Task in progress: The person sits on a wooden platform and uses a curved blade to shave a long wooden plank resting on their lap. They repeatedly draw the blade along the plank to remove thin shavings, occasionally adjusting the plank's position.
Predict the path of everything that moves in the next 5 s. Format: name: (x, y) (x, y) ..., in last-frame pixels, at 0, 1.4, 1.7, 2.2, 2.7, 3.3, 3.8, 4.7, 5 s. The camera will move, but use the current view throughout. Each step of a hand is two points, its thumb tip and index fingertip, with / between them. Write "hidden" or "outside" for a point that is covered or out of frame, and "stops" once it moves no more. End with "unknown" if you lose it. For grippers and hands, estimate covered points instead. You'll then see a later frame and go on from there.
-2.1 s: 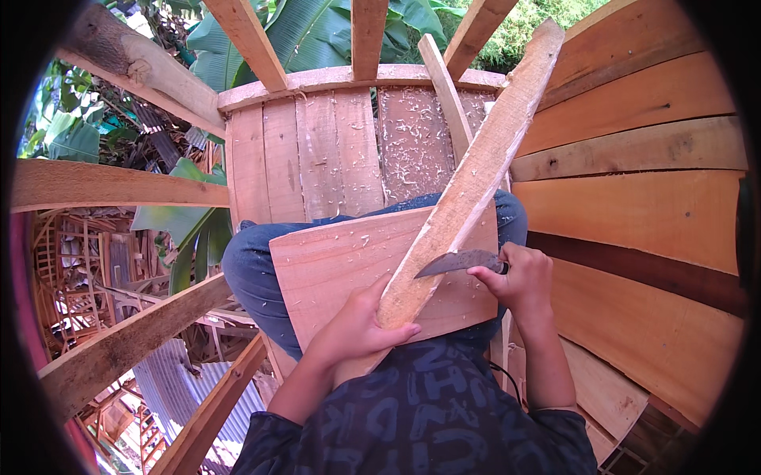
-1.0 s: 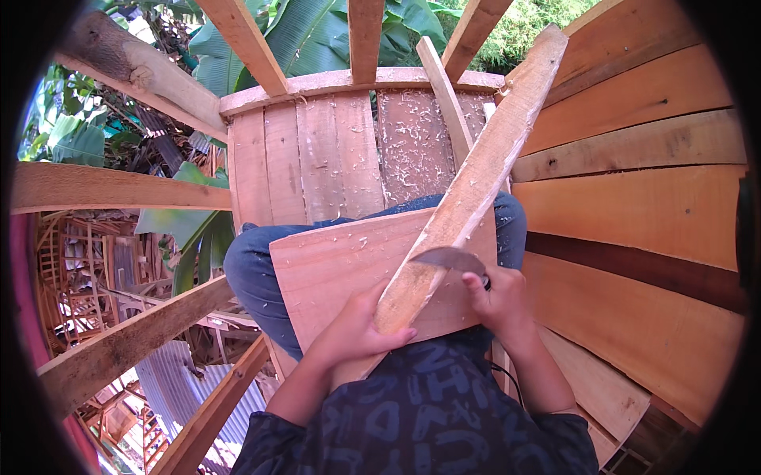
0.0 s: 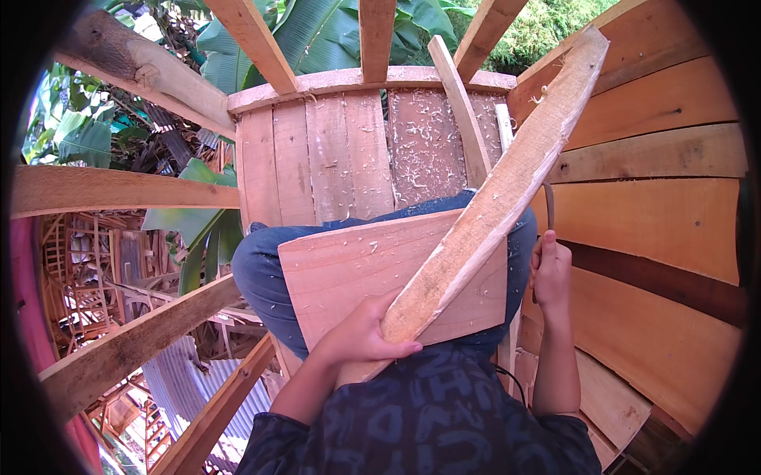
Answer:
long rough wooden plank: (485, 221) (445, 182) (420, 196) (429, 200) (433, 205) (432, 208) (435, 204) (430, 208) (444, 213)
curved-blade knife: (551, 216) (554, 210) (552, 211) (534, 226) (441, 268) (452, 254) (481, 246) (485, 198) (522, 215)
left hand: (419, 349)/(421, 292) (380, 325)/(370, 262) (386, 311)/(367, 256) (405, 315)/(385, 273) (408, 318)/(389, 279) (408, 316)/(388, 274) (405, 315)/(386, 279) (407, 317)/(387, 278) (409, 324)/(390, 287)
right hand: (552, 228)/(538, 265) (541, 221)/(535, 252) (548, 222)/(532, 254) (525, 240)/(520, 263) (444, 284)/(475, 285) (452, 263)/(491, 262) (486, 261)/(509, 271) (498, 203)/(518, 220) (517, 229)/(533, 246)

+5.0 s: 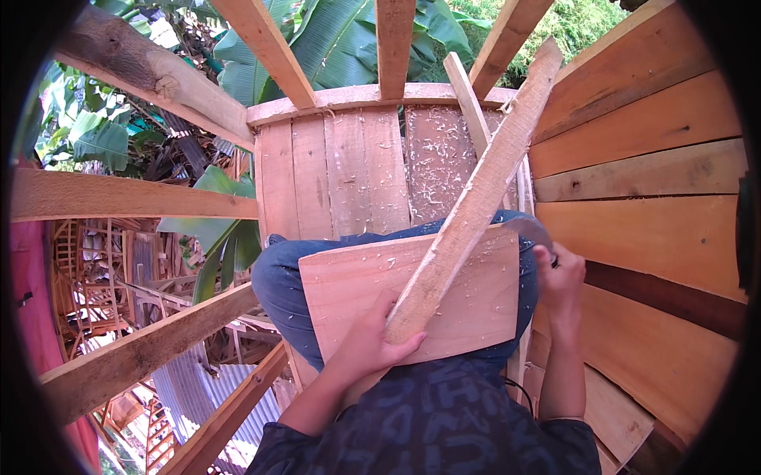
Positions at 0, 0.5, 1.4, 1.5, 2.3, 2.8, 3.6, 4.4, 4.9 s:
curved-blade knife: (535, 233) (464, 259) (442, 289) (480, 242) (460, 266) (439, 292) (477, 240) (451, 289) (460, 275)
right hand: (530, 247)/(545, 263) (469, 267)/(507, 266) (458, 286)/(483, 288) (472, 265)/(493, 272) (475, 268)/(492, 273) (463, 290)/(481, 289) (488, 266)/(492, 274) (477, 306)/(478, 299) (473, 312)/(472, 308)

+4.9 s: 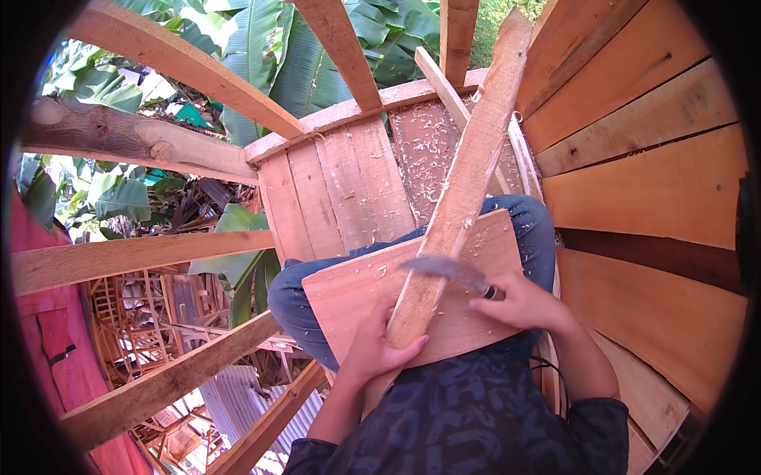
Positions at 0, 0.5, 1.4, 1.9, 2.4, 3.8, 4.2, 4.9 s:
curved-blade knife: (455, 272) (477, 236) (451, 276) (485, 231) (469, 256) (451, 275) (485, 221) (473, 242)
left hand: (425, 338)/(408, 298) (429, 341)/(407, 299) (435, 349)/(407, 299) stops
right hand: (473, 307)/(475, 303) (487, 268)/(493, 265) (479, 289)/(483, 286) (494, 264)/(498, 258) (488, 270)/(490, 267) (473, 287)/(476, 286) (487, 261)/(489, 257) (480, 282)/(484, 282)

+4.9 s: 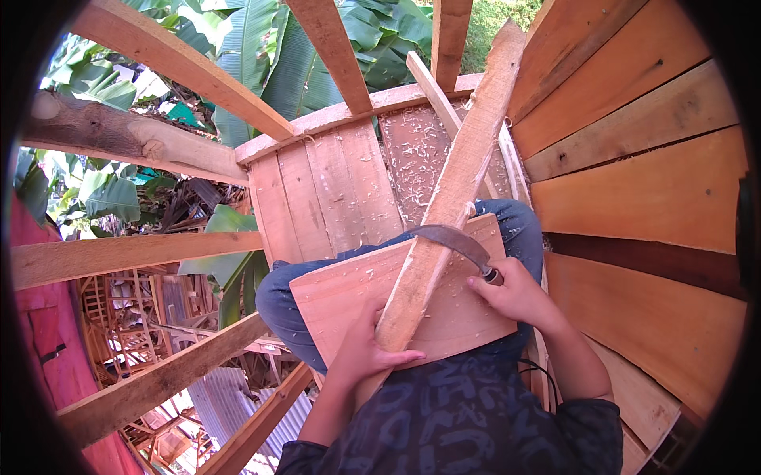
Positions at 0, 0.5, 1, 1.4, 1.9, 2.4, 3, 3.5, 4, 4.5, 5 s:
long rough wooden plank: (442, 223) (442, 222) (444, 223) (445, 226) (447, 225) (449, 228) (445, 231) (446, 230) (450, 224) (450, 215) (468, 251)
curved-blade knife: (464, 245) (463, 242) (480, 216) (446, 272) (489, 210) (460, 253) (456, 263) (476, 226) (498, 210) (487, 218) (504, 232)
left hand: (424, 354)/(396, 301) (422, 355)/(394, 301) (424, 353)/(394, 301) (425, 355)/(396, 301) (427, 355)/(397, 299) (426, 355)/(397, 297) (425, 356)/(394, 303) (427, 358)/(396, 301) (426, 356)/(396, 304) (406, 377)/(399, 308) (428, 377)/(430, 323)
right hand: (469, 284)/(474, 284) (467, 286)/(474, 288) (485, 259)/(489, 252) (472, 288)/(473, 282) (488, 256)/(490, 260) (467, 286)/(473, 290) (470, 295)/(475, 292) (479, 270)/(482, 265) (501, 252)/(515, 252) (455, 275)/(450, 266) (455, 294)/(450, 252)

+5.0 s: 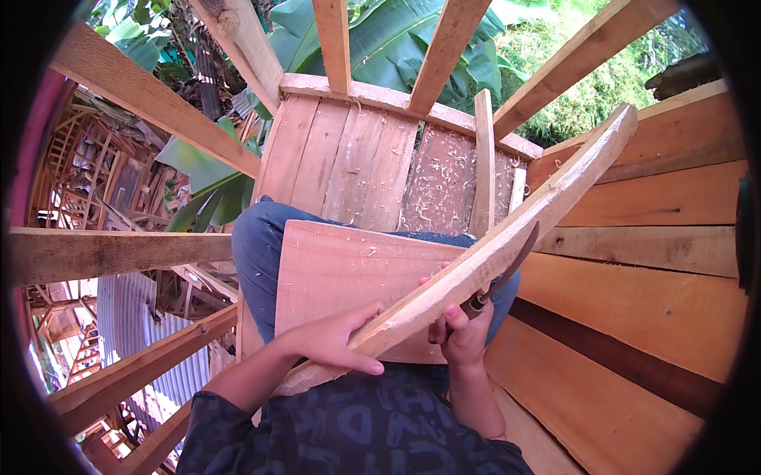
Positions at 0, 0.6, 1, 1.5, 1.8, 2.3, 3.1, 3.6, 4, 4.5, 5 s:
long rough wooden plank: (468, 273) (460, 262) (460, 266) (452, 274) (452, 272) (451, 274) (452, 279) (453, 283) (445, 269) stops
curved-blade knife: (508, 271) (449, 308) (438, 324) (443, 322) (446, 319) (439, 329) (443, 325) (541, 300) (445, 312) (420, 328) (462, 298)
left hand: (382, 372)/(396, 322) (403, 348)/(395, 308) (403, 350)/(393, 312) (405, 345)/(394, 306) (405, 344)/(393, 306) (406, 345)/(394, 307) (400, 349)/(391, 308) (399, 352)/(390, 313) (401, 347)/(391, 303) (398, 346)/(390, 306) (394, 346)/(389, 302)
right hand: (449, 303)/(448, 267) (463, 329)/(462, 335) (435, 338)/(453, 349) (434, 330)/(468, 345) (443, 323)/(477, 340) (437, 337)/(465, 353) (440, 337)/(465, 352) (525, 314)/(527, 341) (441, 319)/(475, 333) (431, 334)/(465, 350) (449, 306)/(485, 316)

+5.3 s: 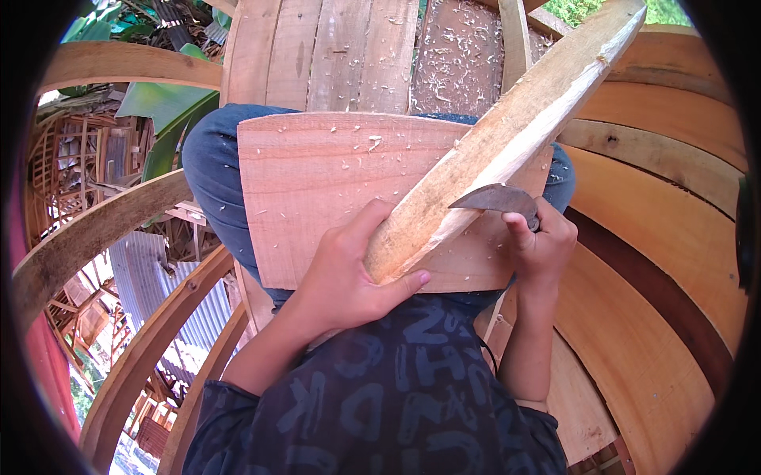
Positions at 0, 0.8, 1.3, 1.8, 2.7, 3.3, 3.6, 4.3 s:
curved-blade knife: (505, 199) (499, 202) (472, 229) (444, 244) (463, 236) (442, 245) (444, 248) (494, 195)
right hand: (489, 212)/(530, 227) (480, 227)/(509, 237) (469, 242)/(491, 240) (458, 247)/(479, 242) (482, 235)/(497, 241) (458, 245)/(480, 244) (457, 252)/(486, 258) (468, 231)/(492, 244)

